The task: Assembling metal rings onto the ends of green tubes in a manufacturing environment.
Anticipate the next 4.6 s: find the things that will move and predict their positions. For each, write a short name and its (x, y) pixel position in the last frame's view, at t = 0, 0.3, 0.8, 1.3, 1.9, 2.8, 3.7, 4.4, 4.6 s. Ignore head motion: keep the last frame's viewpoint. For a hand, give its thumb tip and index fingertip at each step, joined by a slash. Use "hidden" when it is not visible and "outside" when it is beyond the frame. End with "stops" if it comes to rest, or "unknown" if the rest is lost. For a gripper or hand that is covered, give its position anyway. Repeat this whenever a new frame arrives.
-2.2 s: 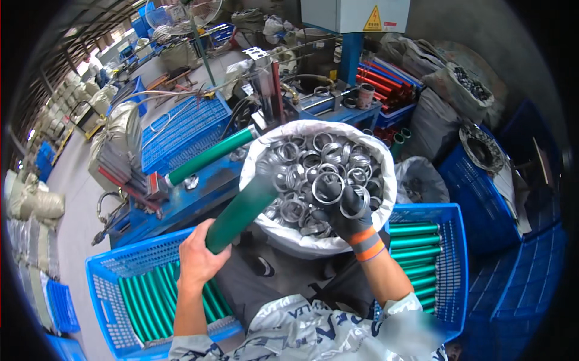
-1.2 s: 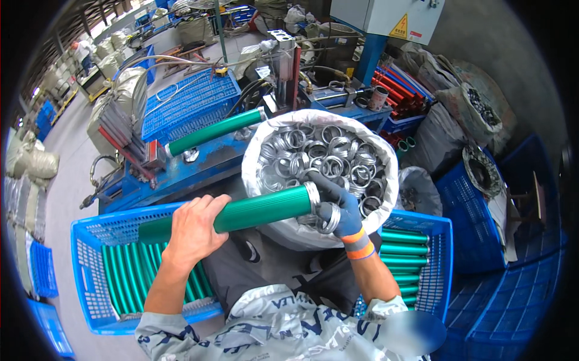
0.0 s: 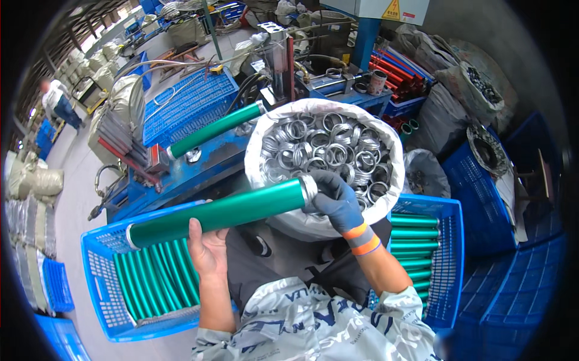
green tube: (215, 129) (215, 129) (215, 129) (212, 128) (207, 137) (459, 152) (432, 281) (393, 265) hidden
green tube: (220, 214) (215, 216) (195, 205) (174, 233) (165, 224) (212, 129) stops
metal ring: (130, 236) (129, 236) (142, 237) (127, 265) (116, 258) (165, 157) hidden hidden hidden
metal ring: (308, 190) (302, 192) (247, 175) (219, 195) (215, 186) (262, 106) hidden hidden hidden
left hand: (190, 222)/(203, 204) (196, 219)/(201, 203) (166, 221)/(181, 205) (162, 247)/(167, 236) (154, 238)/(159, 226) (212, 123)/(215, 127) (209, 171)/(212, 171) (189, 228)/(190, 229) (202, 256)/(198, 259)
right hand: (314, 197)/(308, 177) (306, 201)/(304, 177) (269, 125)/(265, 114) (232, 119)/(227, 115) (221, 136)/(218, 129) (442, 185)/(442, 136) (419, 283)/(425, 285) (389, 264)/(391, 266) (429, 236)/(431, 232)

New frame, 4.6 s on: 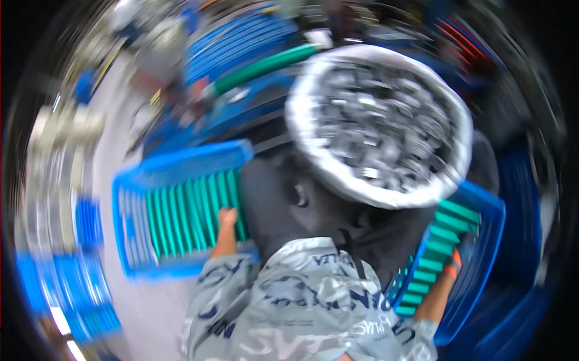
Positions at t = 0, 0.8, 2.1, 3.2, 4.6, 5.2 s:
green tube: hidden (189, 230) (191, 200) (202, 225) (254, 192) (248, 204)
metal ring: hidden hidden hidden hidden (319, 166) (327, 178)
metal ring: hidden hidden hidden hidden (360, 204) (335, 218)
left hand: (228, 209)/(223, 211) (200, 244)/(190, 248) (203, 225)/(182, 207) (215, 240)/(198, 210) (241, 208)/(240, 180) (243, 218)/(244, 187)
right hand: (460, 230)/(463, 227) (354, 162)/(352, 135) (365, 193)/(356, 184) (352, 172)/(324, 154) (335, 202)/(343, 130) (311, 198)/(321, 143)

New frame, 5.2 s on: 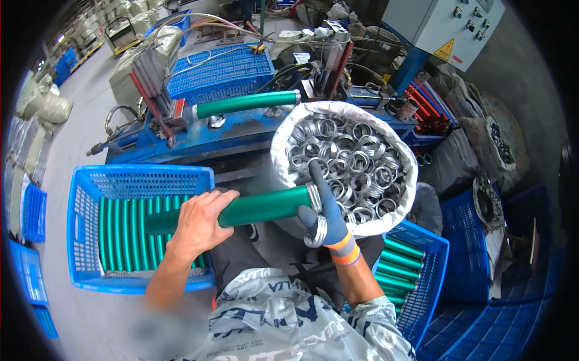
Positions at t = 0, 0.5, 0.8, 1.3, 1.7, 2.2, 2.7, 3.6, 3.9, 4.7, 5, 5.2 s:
green tube: (246, 102) (246, 102) (246, 102) (246, 102) (246, 102) (246, 102) (239, 102) (475, 173) (475, 207) (431, 290) (395, 320) (390, 316)
green tube: (237, 211) (233, 216) (236, 182) (243, 191) (239, 195) (212, 173) (151, 194) (244, 89) (245, 98) (261, 106) stops
metal ring: (194, 112) (194, 112) (194, 112) (194, 112) (194, 112) (194, 112) (191, 109) (532, 85) (525, 136) (475, 269) (436, 320) (425, 318)
metal ring: (298, 97) (298, 97) (298, 97) (298, 97) (298, 97) (298, 97) (297, 97) (392, 215) (397, 255) (362, 306) (354, 316) (353, 310)
metal ring: (314, 198) (307, 197) (261, 143) (122, 187) (121, 194) (135, 195) (105, 235) (178, 102) (188, 111) (203, 108) stops
metal ring: (317, 232) (307, 230) (336, 183) (323, 196) (315, 198) (282, 175) (227, 181) (308, 88) (300, 95) hidden hidden hidden
left hand: (229, 224)/(237, 194) (227, 226)/(234, 199) (219, 217)/(213, 189) (188, 191)/(202, 175) (198, 197)/(207, 181) (181, 189)/(197, 177) (151, 217)/(157, 209) (243, 88)/(242, 92) (245, 95)/(244, 100) (237, 161)/(233, 159) (225, 177)/(221, 171) (230, 177)/(225, 171)
right hand: (299, 212)/(312, 168) (295, 210)/(308, 168) (328, 186)/(328, 180) (332, 206)/(327, 188) (317, 206)/(318, 182) (325, 152)/(314, 145) (264, 102)/(259, 86) (425, 196)/(435, 173) (436, 235)/(441, 214) (412, 292)/(415, 291) (383, 308)/(378, 316) (380, 302)/(372, 310)

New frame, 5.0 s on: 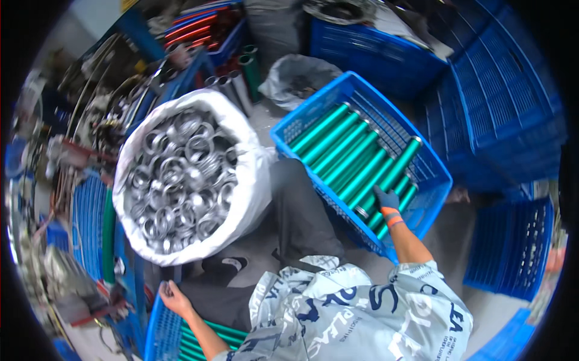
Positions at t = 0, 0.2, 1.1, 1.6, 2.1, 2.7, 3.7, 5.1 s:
green tube: hidden hidden hidden hidden hidden (207, 356) (188, 343) (193, 315)
metal ring: (417, 140) (408, 148) hidden hidden hidden hidden hidden hidden
left hand: (167, 288)/(162, 288) (167, 284)/(163, 284) (149, 312)/(141, 301) outside outside (221, 356)/outside (198, 333)/(197, 339) (199, 334)/(174, 315)
right hand: (368, 187)/(374, 193) (361, 185)/(366, 195) (323, 136)/(318, 133) (210, 192)/(199, 179) (203, 214)/(187, 198) (212, 202)/(204, 195) (210, 205)/(192, 199) (220, 271)/(192, 238)

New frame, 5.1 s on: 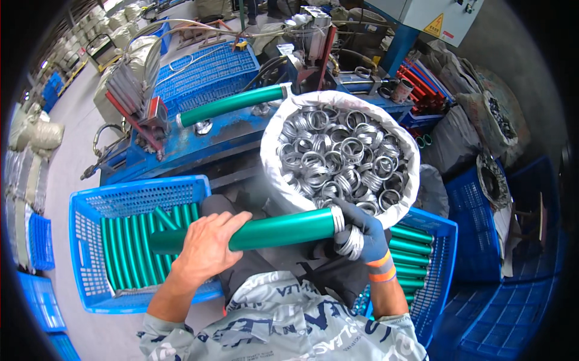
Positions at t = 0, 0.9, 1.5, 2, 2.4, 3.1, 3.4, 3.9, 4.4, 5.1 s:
green tube: (252, 234) (241, 222) (240, 218) (231, 206) (219, 201) (226, 209) (219, 207) (218, 205) (216, 212) (209, 199)
metal ring: (337, 219) (140, 213) (134, 215) (143, 214) (138, 211) (139, 214) (134, 219) (132, 214) (124, 228) (142, 218)
metal ring: (347, 242) (353, 208) (342, 215) (316, 190) (288, 171) (309, 194) (295, 184) (298, 183) (302, 187) (270, 173)
metal ring: (356, 245) (379, 220) (355, 241) (348, 219) hidden hidden hidden hidden hidden hidden
left hand: (236, 248)/(247, 217) (196, 219)/(215, 208) (204, 217)/(217, 203) (196, 208)/(210, 195) (186, 202)/(201, 189) (197, 212)/(209, 198) (191, 211)/(202, 197) (189, 214)/(197, 194) (189, 215)/(199, 199) (176, 206)/(196, 194)
right hand: (335, 241)/(336, 202) (378, 214)/(343, 206) (347, 232)/(345, 189) (330, 206)/(329, 179) (334, 180)/(338, 138) (290, 206)/(313, 162) (282, 191)/(298, 156) (285, 185)/(293, 157) (289, 187)/(298, 162) (321, 154)/(317, 134)

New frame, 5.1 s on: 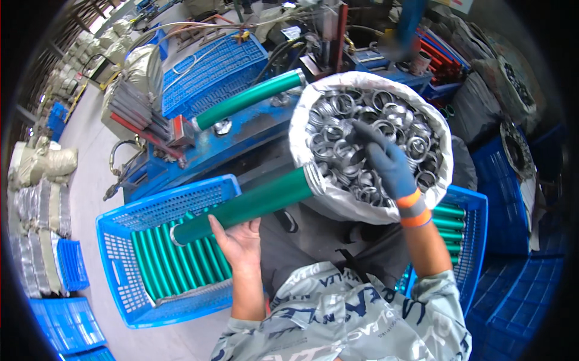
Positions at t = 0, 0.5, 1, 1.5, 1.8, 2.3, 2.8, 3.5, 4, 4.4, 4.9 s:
green tube: (248, 97) (242, 99) (410, 5) (515, 181) (482, 265) (428, 278) hidden hidden hidden hidden hidden
green tube: (244, 207) (206, 220) (238, 109) (241, 101) (249, 98) stops
green tube: (205, 226) (205, 226) (205, 226) (205, 226) (205, 226) (205, 226) (205, 226) (210, 235) (216, 234) (208, 242) (196, 162)
metal ring: (195, 125) (190, 123) (361, 85) (544, 118) (516, 244) (461, 275) hidden hidden hidden hidden hidden
metal ring: (301, 77) (303, 74) (389, 98) (461, 238) (429, 258) (392, 276) hidden hidden hidden hidden hidden
metal ring: (175, 236) (155, 259) (159, 139) (185, 127) hidden hidden hidden (187, 131) (187, 131) (187, 131) hidden
metal ring: (314, 180) (250, 173) (320, 78) (298, 78) hidden hidden hidden (298, 77) stops
left hand: (210, 219)/(229, 202) (187, 237)/(198, 226) (221, 117)/(227, 113) (237, 96)/(242, 104) (248, 134)/(250, 135) (228, 175)/(225, 174) (231, 240)/(222, 242) (240, 249)/(234, 254) (235, 248)/(233, 253) (218, 256)/(221, 251) (216, 206)/(209, 192)
right hand: (361, 148)/(352, 125) (269, 99)/(260, 83) (389, 50)/(397, 30) (491, 214)/(496, 204) (462, 267)/(468, 265) (423, 277)/(417, 285) (450, 255)/(454, 248) (378, 191)/(372, 165) (385, 189)/(381, 156) (409, 180)/(378, 169) (418, 191)/(383, 168)

